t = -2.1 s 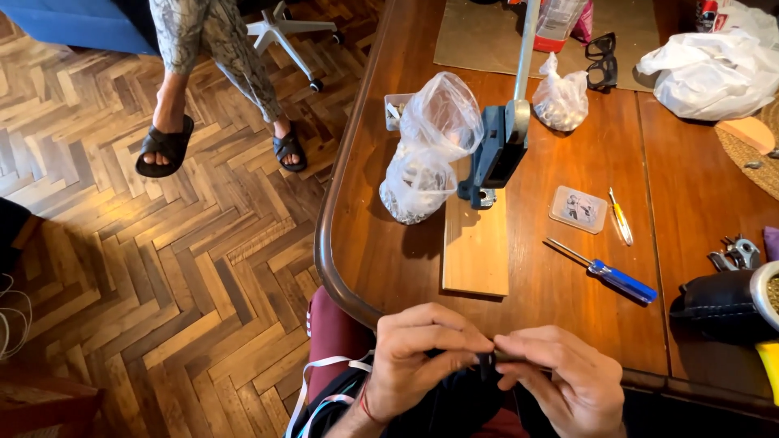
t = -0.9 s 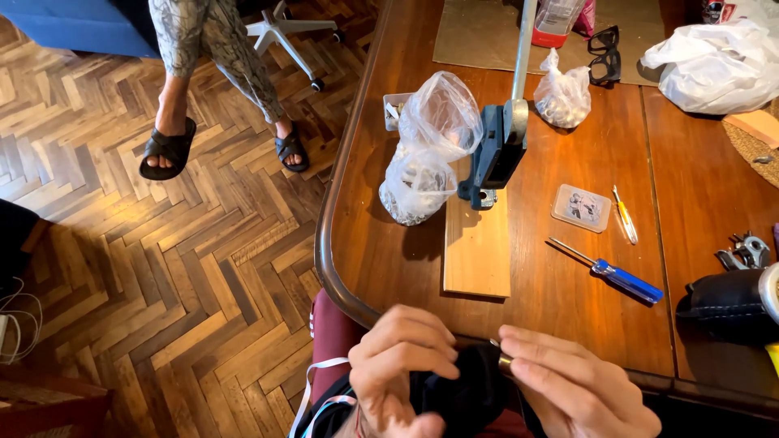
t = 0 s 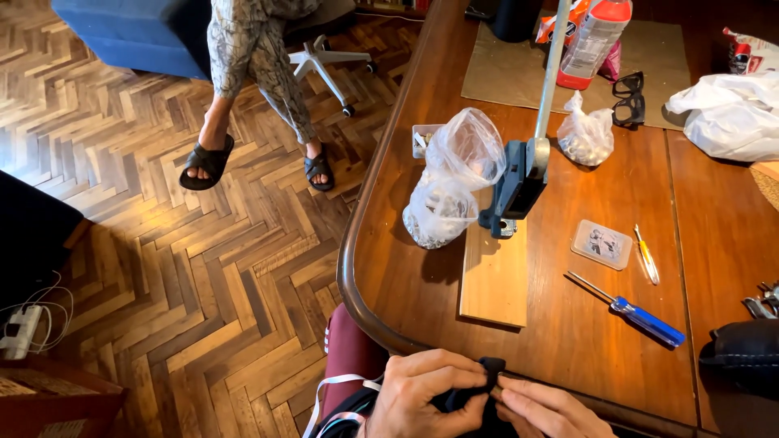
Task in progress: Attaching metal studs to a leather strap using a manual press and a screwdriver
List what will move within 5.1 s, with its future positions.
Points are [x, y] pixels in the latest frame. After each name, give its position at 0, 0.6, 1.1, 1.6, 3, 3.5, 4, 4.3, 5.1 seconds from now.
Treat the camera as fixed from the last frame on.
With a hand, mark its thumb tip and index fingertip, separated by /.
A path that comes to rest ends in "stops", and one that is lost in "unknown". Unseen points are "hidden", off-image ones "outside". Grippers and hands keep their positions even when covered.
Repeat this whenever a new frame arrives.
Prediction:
black studded leather strap: [484, 375] [486, 380] [487, 381] [513, 404] [518, 427] [522, 424] [518, 437] [507, 417] [505, 402]
small brass stud-setting die: [497, 399] [488, 405] [489, 402] [534, 399] hidden hidden [536, 416] [529, 422] [530, 420]
left hand: [486, 383]/[486, 381] [472, 400]/[481, 393] [478, 396]/[489, 388] [497, 409]/[512, 405] [496, 417]/[493, 421] [501, 416]/[495, 419] [491, 435]/[501, 429] outside/[512, 429] [502, 418]/[524, 425]
right hand: [505, 431]/[498, 388] [490, 437]/[489, 403] [496, 420]/[487, 398] [534, 402]/[530, 386] [518, 406]/[523, 403] [528, 409]/[526, 394] [538, 423]/[538, 405] outside/[540, 414] [538, 415]/[529, 406]

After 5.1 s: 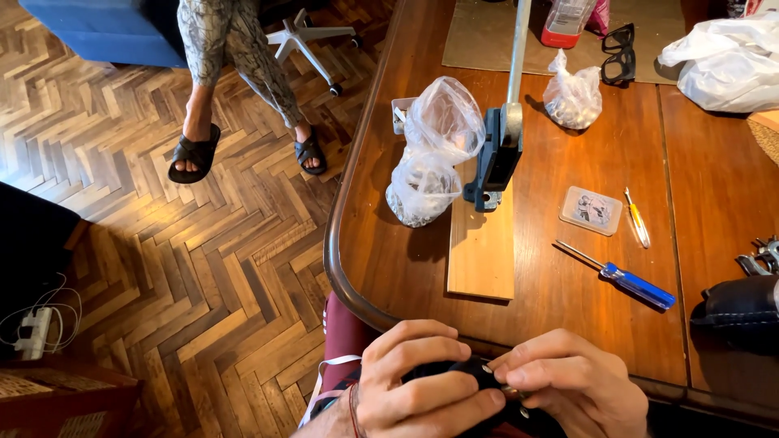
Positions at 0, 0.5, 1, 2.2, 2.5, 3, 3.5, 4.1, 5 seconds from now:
black studded leather strap: [484, 377] [476, 363] [488, 358] [477, 336] [486, 319] [473, 314] [497, 355] hidden hidden
small brass stud-setting die: [512, 393] [517, 390] [517, 351] [496, 343] [504, 325] [492, 318] [509, 344] [526, 424] hidden
left hand: [479, 395]/[502, 400] [487, 390]/[500, 391] [525, 391]/[478, 356] [469, 327]/[474, 322] [479, 323]/[484, 316] [465, 316]/[467, 310] [483, 357]/[497, 329] [494, 426]/[510, 409] [459, 429]/[489, 417]
right hand: [520, 388]/[511, 379] [538, 417]/[535, 386] [516, 367]/[509, 340] [493, 356]/[505, 332] [506, 340]/[513, 326] [491, 330]/[504, 313] [513, 356]/[508, 331] [514, 420]/[511, 413] [499, 423]/[488, 434]

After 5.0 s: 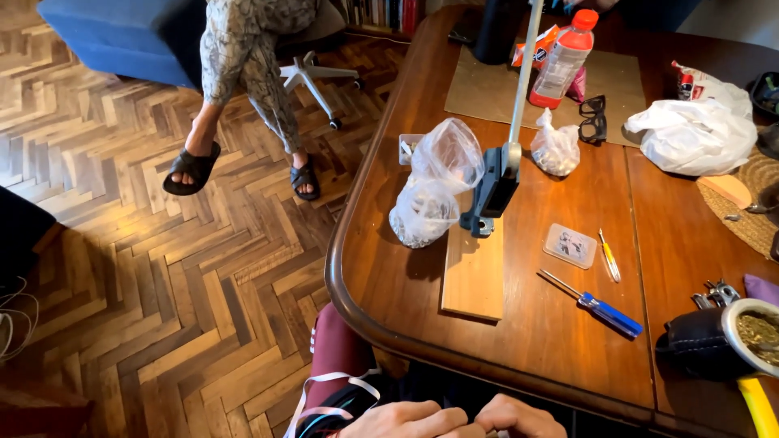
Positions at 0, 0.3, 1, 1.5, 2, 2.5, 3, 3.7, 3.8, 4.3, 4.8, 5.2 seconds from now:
black studded leather strap: hidden hidden [489, 408] [454, 396] [395, 371] [428, 352] outside outside outside outside [465, 424] [468, 354]
small brass stud-setting die: hidden hidden hidden hidden hidden hidden hidden hidden hidden [527, 389] [502, 396] [508, 367]
left hand: [450, 432]/[478, 422] outside [476, 432]/[458, 385] [467, 412]/[447, 390] [395, 362]/[390, 343] [434, 370]/[429, 361] outside outside outside outside [446, 417]/[455, 418] [465, 357]/[453, 334]
right hand: [489, 425]/outside outside [509, 407]/[501, 388] [471, 381]/[475, 374] [545, 305]/[542, 292] [554, 222]/[550, 218] [473, 417]/[472, 402] [490, 411]/[489, 398] [489, 408]/[489, 397] [498, 410]/[507, 385] [477, 426]/[465, 402] [482, 367]/[494, 384]

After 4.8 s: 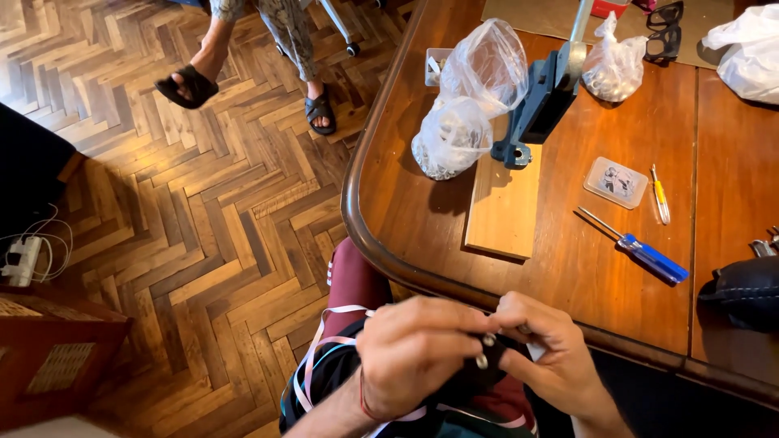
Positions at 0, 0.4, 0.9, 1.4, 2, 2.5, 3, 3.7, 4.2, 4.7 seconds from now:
black studded leather strap: [486, 354] [491, 287] [474, 271] [472, 258] [479, 215] [506, 180] [521, 176] [513, 174] [514, 169] [517, 162]
small brass stud-setting die: [526, 330] [532, 302] [571, 192] [526, 150] [525, 154] hidden hidden hidden hidden hidden
blue-grey manual lever press: [540, 101] [540, 101] [540, 101] [540, 101] [540, 101] [540, 101] [540, 101] [540, 101] [547, 84] [567, 32]
left hand: [467, 346]/[477, 347] [489, 289]/[477, 265] [473, 262]/[463, 249] [469, 249]/[459, 237] [481, 202]/[470, 190] [505, 159]/[497, 147] [520, 133]/[512, 120] [518, 137]/[510, 123] [519, 134]/[515, 129] [522, 129]/[515, 127]
right hand: [497, 357]/[485, 334] [504, 301]/[515, 318] [560, 201]/[576, 164] [509, 154]/[527, 130] [517, 163]/[531, 143] [510, 195]/[528, 177] [535, 169]/[544, 161] [527, 166]/[544, 154] unknown

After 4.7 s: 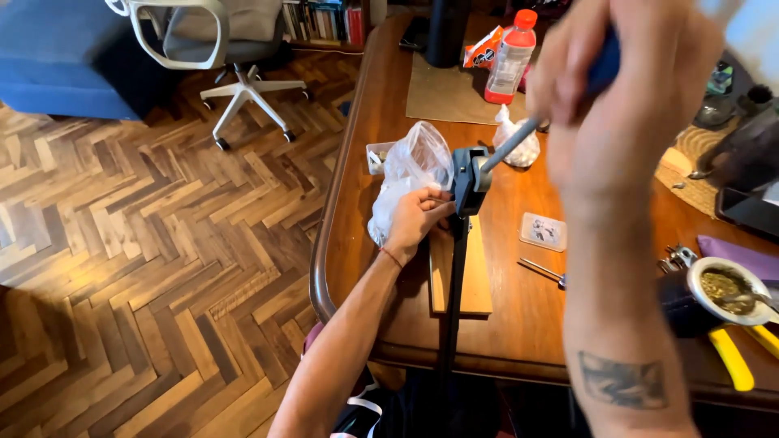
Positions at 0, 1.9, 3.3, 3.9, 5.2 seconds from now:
black studded leather strap: [460, 231] [465, 234] [430, 240] [423, 268] [442, 405]
left hand: [458, 204]/[451, 202] [462, 208]/[457, 210] [420, 222]/[420, 221] [421, 257]/[417, 249] [412, 420]/[422, 427]
right hand: outside/[576, 75] [561, 41]/[547, 57] [466, 234]/[472, 223] [459, 229]/[465, 221] [465, 367]/[465, 364]

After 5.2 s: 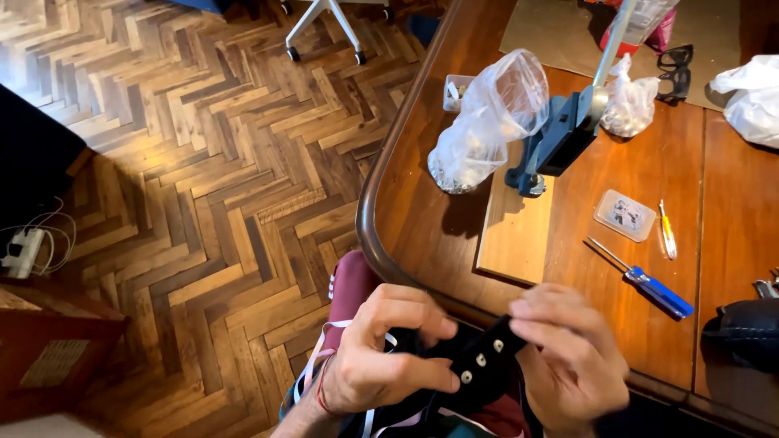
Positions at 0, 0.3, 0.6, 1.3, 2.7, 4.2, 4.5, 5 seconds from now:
black studded leather strap: [482, 360] [450, 367] [444, 379] [415, 360] [520, 388] [413, 334] stops
black mate cup with metal rim: [746, 336] [746, 336] [746, 336] [746, 336] [746, 336] outside outside hidden
left hand: [449, 365]/[458, 375] [441, 353]/[438, 319] [421, 357]/[432, 351] [419, 382]/[404, 333] [515, 418]/[504, 352] [423, 353]/[406, 313] stops
right hand: [513, 330]/[514, 328] [448, 394]/[446, 389] [448, 404]/[442, 400] [426, 410]/[438, 410] outside/[550, 437] outside outside outside

